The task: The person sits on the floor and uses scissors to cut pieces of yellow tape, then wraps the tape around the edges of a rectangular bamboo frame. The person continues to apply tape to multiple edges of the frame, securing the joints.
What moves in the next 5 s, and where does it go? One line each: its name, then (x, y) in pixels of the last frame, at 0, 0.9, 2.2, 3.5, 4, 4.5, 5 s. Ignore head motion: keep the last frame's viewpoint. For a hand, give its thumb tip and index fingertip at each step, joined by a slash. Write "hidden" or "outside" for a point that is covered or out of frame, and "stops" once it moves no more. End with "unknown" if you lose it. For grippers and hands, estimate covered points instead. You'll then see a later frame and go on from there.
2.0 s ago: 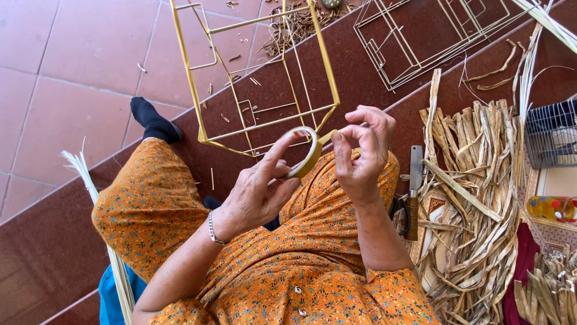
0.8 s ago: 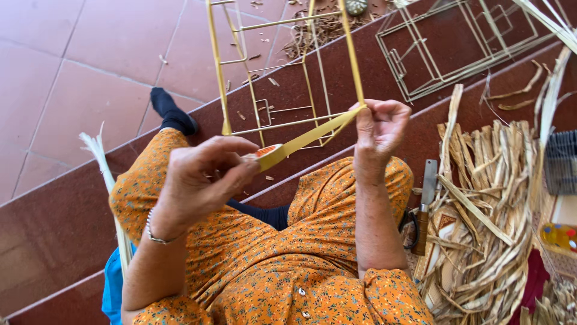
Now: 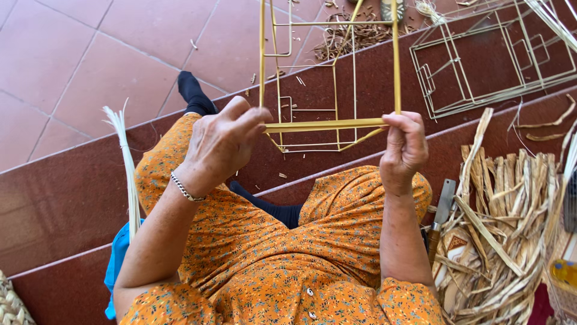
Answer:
roll of yellow tape: (257, 129) hidden (244, 117) (260, 153) (262, 155) (270, 167) (304, 178)
yellow-taped rectangular frame: (325, 68) (324, 69) (334, 74) stops
black scissors: (426, 237) hidden (464, 213) (308, 202) (307, 197) (398, 227) (393, 226)
left hand: (261, 128)/(264, 118) (274, 133)/(275, 128) (284, 145)/(298, 114) (268, 148)/(263, 145) (269, 155)/(266, 152) (272, 170)/(270, 166) (307, 182)/(306, 177)
right hand: (394, 121)/(387, 120) (385, 114)/(390, 105) (459, 249)/(448, 230) (322, 241)/(314, 189) (310, 231)/(310, 189) (393, 244)/(412, 225) (385, 248)/(403, 221)

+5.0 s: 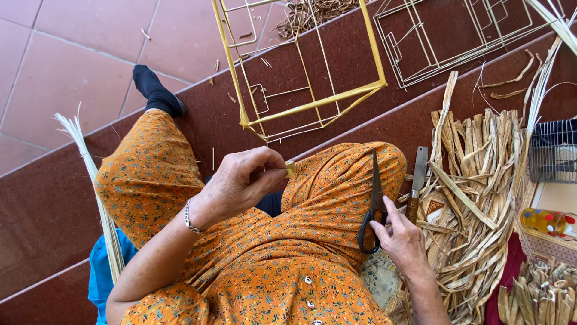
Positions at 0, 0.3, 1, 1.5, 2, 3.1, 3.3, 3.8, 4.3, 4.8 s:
roll of yellow tape: (279, 171) (267, 159) (258, 166) (244, 138) (233, 187) (154, 147) (167, 162) (179, 174) (149, 136) (153, 114)
yellow-taped rectangular frame: (296, 59) (296, 59) (296, 59) (292, 56) (315, 58) (230, 86) (194, 75) stops
left hand: (283, 174)/(281, 169) (266, 163)/(265, 158) (262, 164)/(259, 161) (246, 136)/(242, 136) (237, 180)/(236, 179) (153, 147)/(140, 145) (164, 169)/(158, 159) (197, 192)/(168, 148) (142, 138)/(137, 117) (180, 86)/(150, 109)
right hand: (371, 226)/(385, 197) (376, 214)/(387, 197) (372, 153)/(381, 138) (348, 122)/(347, 103) (441, 77)/(477, 40) (240, 206)/(250, 182) (230, 199)/(233, 185) (190, 161)/(197, 159) (226, 55)/(234, 55) (258, 12)/(265, 10)

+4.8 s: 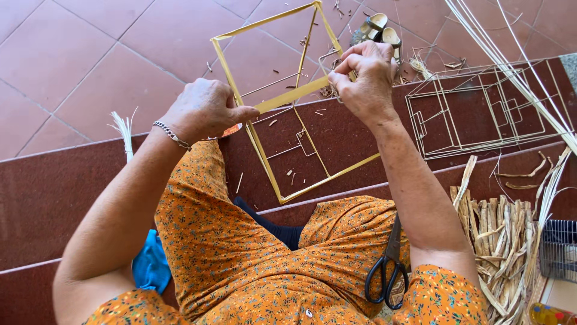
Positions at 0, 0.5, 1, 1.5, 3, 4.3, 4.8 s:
roll of yellow tape: (225, 129) (235, 128) hidden hidden (248, 137) (246, 138) (262, 145)
yellow-taped rectangular frame: (293, 101) (293, 101) (295, 103) (295, 103) (305, 119) stops
black scissors: (390, 257) (390, 257) (390, 257) (390, 257) (411, 269) (281, 176) (381, 198)
left hand: (257, 114)/(223, 125) (261, 116)/(231, 120) (261, 118)/(254, 118) (262, 119)/(255, 119) (247, 127)/(248, 122) (255, 134)/(253, 132) (263, 176)/(261, 172)
right hand: (332, 78)/(338, 78) (332, 81)/(339, 80) (331, 80)/(337, 72) (332, 79)/(338, 86) (401, 274)/(415, 263) (294, 176)/(289, 184) (409, 243)/(383, 189)

